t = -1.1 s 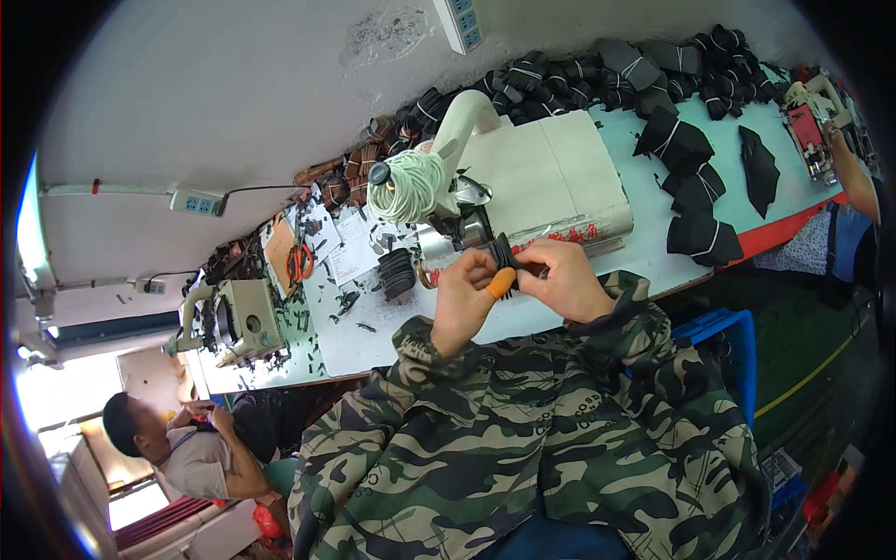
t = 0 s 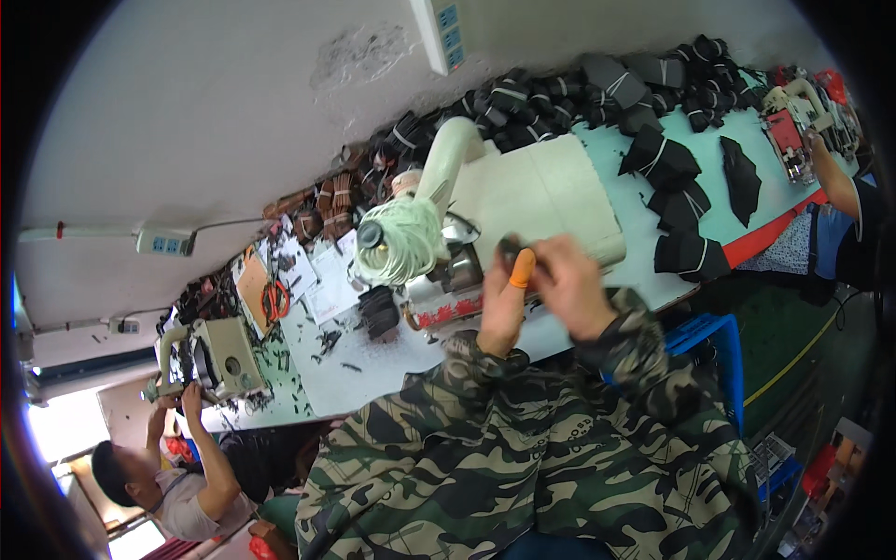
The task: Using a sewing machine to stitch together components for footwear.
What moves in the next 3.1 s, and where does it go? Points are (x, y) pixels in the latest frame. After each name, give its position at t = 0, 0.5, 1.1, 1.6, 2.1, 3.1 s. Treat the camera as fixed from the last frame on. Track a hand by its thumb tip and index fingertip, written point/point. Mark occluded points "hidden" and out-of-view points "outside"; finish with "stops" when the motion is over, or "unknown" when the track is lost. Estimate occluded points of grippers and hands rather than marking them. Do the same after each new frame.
small stack of black shoe pieces: (511, 256) (386, 253) (410, 284) (441, 321) (452, 318) (441, 300)
left hand: (524, 261)/(505, 236) (398, 253)/(401, 248) (393, 259)/(389, 250) (432, 337)/(424, 319) (431, 306)/(461, 306) (435, 279)/(441, 278)
right hand: (528, 272)/(529, 247) (481, 249)/(473, 225) (560, 360)/(566, 351) (444, 335)/(443, 303) (464, 308)/(463, 302) (498, 288)/(497, 276)

